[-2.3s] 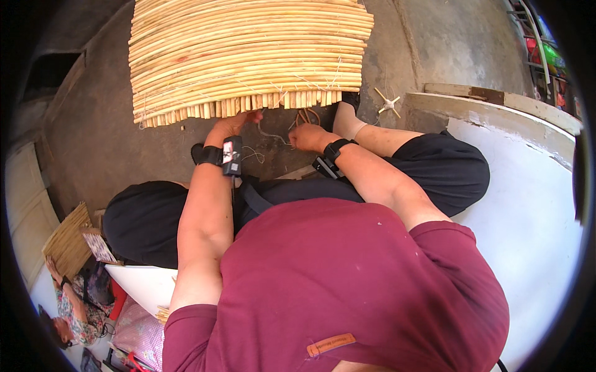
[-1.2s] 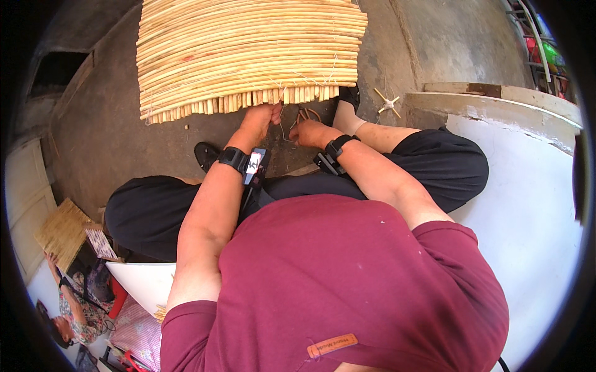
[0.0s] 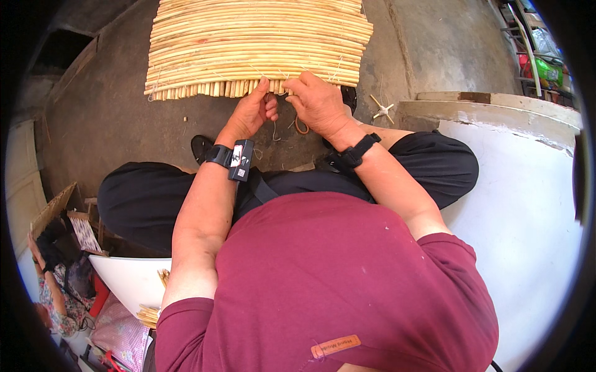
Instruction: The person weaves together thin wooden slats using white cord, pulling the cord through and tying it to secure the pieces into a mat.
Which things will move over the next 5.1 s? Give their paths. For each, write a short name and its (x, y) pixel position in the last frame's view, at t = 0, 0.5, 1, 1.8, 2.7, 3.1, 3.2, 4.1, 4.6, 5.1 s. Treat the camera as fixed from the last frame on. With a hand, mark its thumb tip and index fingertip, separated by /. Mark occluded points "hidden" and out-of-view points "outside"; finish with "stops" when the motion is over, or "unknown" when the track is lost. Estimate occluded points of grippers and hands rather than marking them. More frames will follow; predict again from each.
woven wooden slat mat: (258, 39) (258, 39) (259, 44) (259, 44) (259, 44) (259, 44) (259, 43) (247, 36) (244, 42) (246, 41)
white cord with needle: (276, 126) (274, 126) (275, 120) (285, 86) (279, 113) (278, 116) (276, 116) (280, 107) stops
left hand: (264, 75)/(277, 90) (265, 77)/(272, 90) (271, 102)/(279, 101) (281, 97)/(282, 100) (283, 109)/(284, 116) (257, 129)/(260, 115) (260, 108)/(263, 87) (276, 82)/(279, 44) stops
right hand: (293, 95)/(292, 89) (299, 89)/(300, 86) (301, 64)/(300, 68) (301, 59)/(301, 59) (301, 87)/(294, 91) (297, 80)/(297, 93) (297, 77)/(298, 91) (327, 53)/(316, 49) (286, 58)/(285, 50) (288, 57)/(289, 50)

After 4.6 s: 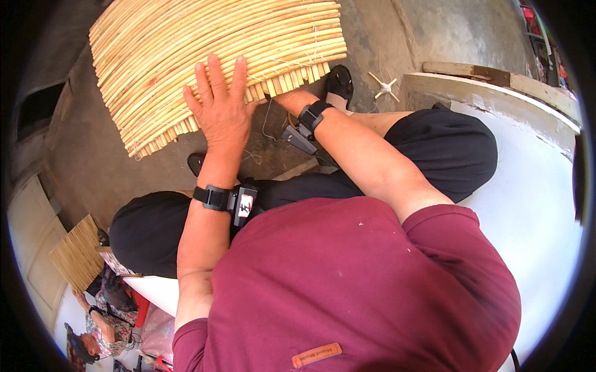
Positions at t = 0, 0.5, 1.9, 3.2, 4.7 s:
woven wooden slat mat: (210, 52) (212, 52) (211, 33) (214, 40) (221, 64)
white cord with needle: (266, 119) (265, 119) (384, 124) (410, 144) (329, 125)
left hand: (255, 99)/(244, 58) (253, 97)/(243, 57) (264, 124)/(268, 100) (245, 120)/(237, 104) (240, 71)/(232, 42)
right hand: (260, 63)/(259, 51) (263, 61)/(264, 50) (490, 167)/(490, 167) (506, 183)/(508, 177) (351, 101)/(352, 98)

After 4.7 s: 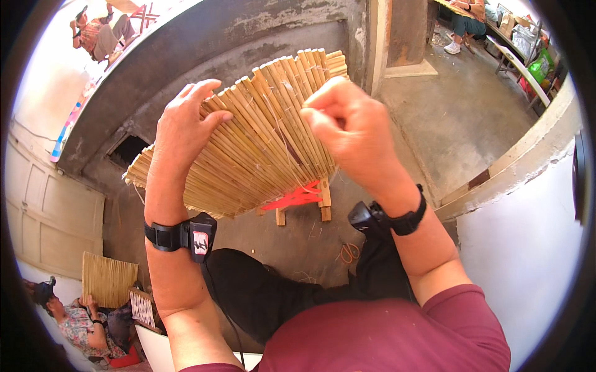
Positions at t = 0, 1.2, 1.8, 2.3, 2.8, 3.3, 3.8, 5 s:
woven wooden slat mat: (250, 144) (253, 153) (275, 176) (299, 226) (300, 219) (295, 218) (292, 219) (286, 227)
white cord with needle: (296, 153) (297, 179) (306, 194) (350, 289) (344, 285) (337, 283) (338, 281) (327, 281)
left hand: (225, 114)/(216, 88) (231, 121)/(219, 113) (266, 202)/(256, 200) (303, 268)/(302, 252) (299, 259)/(299, 245) (295, 258)/(294, 243) (293, 259)/(295, 242) (291, 265)/(295, 253)
right hand: (311, 116)/(311, 113) (281, 136)/(268, 112) (311, 203)/(300, 182) (344, 265)/(334, 265) (340, 256)/(332, 255) (334, 256)/(328, 254) (331, 250)/(326, 248) (319, 253)/(321, 256)

